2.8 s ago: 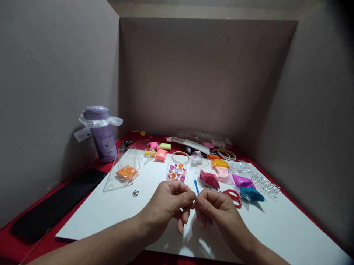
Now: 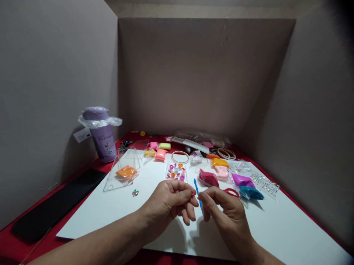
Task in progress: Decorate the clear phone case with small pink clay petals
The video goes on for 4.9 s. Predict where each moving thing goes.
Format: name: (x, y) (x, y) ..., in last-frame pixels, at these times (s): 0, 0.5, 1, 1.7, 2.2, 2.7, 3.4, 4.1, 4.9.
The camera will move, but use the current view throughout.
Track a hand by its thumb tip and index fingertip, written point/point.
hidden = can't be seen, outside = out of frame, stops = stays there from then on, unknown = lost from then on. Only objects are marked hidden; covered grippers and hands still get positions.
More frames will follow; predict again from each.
left hand: (198, 189)/(197, 199) (196, 185)/(189, 199) (194, 184)/(196, 195) (199, 190)/(189, 198) (198, 187)/(192, 199) (199, 194)/(194, 201) (201, 195)/(195, 199) (201, 195)/(192, 199) (198, 193)/(200, 195)
right hand: (201, 193)/(203, 211) (198, 200)/(201, 217) stops

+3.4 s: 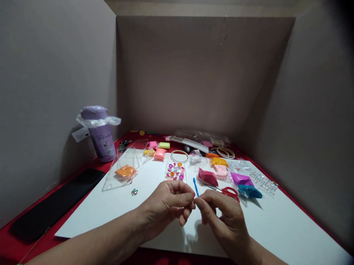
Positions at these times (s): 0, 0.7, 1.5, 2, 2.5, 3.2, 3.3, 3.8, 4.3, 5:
left hand: (199, 194)/(194, 198) (200, 194)/(191, 197) (197, 192)/(198, 194) (198, 191)/(196, 198) (201, 195)/(196, 201) (202, 195)/(195, 203) (203, 195)/(195, 204) (202, 197)/(200, 202) (200, 194)/(194, 191) (203, 197)/(194, 200)

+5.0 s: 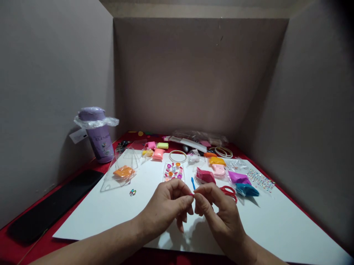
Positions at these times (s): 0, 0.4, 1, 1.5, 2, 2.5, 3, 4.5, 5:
left hand: (200, 196)/(192, 199) (200, 197)/(192, 201) (195, 188)/(190, 198) (197, 191)/(191, 198) (200, 191)/(192, 201) (193, 189)/(190, 199) (197, 189)/(188, 197) (195, 190)/(192, 195) (194, 194)/(188, 197)
right hand: (198, 195)/(196, 201) (197, 195)/(196, 206) (196, 196)/(195, 204) (197, 195)/(196, 205) (195, 196)/(196, 205) (193, 197)/(193, 202) (192, 197)/(192, 205) stops

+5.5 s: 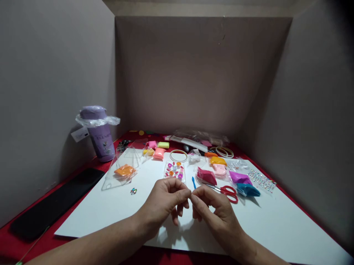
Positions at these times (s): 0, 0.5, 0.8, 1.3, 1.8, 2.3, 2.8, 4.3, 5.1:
right hand: (191, 197)/(191, 209) (191, 197)/(192, 208) (192, 196)/(191, 207) (191, 197)/(191, 208) (191, 196)/(190, 207) (191, 196)/(191, 207) (192, 196)/(191, 208) (192, 191)/(196, 207) (196, 189)/(195, 204)

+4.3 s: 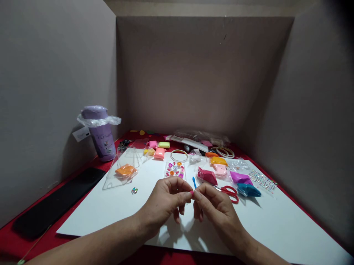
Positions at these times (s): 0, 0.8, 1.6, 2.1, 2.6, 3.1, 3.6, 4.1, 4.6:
left hand: (198, 194)/(193, 195) (197, 191)/(191, 195) (197, 196)/(192, 197) (195, 187)/(192, 193) (195, 182)/(188, 197) (196, 185)/(189, 200) (197, 190)/(190, 203) (195, 185)/(190, 201) (198, 188)/(191, 202)

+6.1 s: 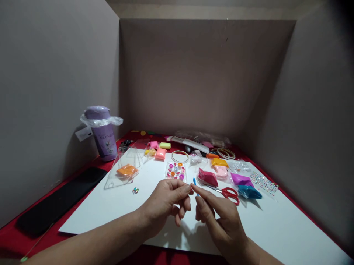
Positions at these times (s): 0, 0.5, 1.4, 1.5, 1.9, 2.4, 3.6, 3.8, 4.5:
left hand: (194, 184)/(190, 198) (195, 187)/(190, 199) (197, 194)/(192, 204) (197, 194)/(192, 205) (196, 191)/(191, 201) (192, 183)/(189, 194) (197, 186)/(190, 197) (196, 186)/(189, 197) (194, 184)/(190, 197)
right hand: (198, 200)/(187, 185) (199, 198)/(192, 188) (197, 202)/(191, 196) (197, 202)/(190, 197) (196, 201)/(190, 193) (197, 202)/(189, 187) (198, 201)/(189, 189) (199, 200)/(189, 189) (200, 199)/(193, 187)

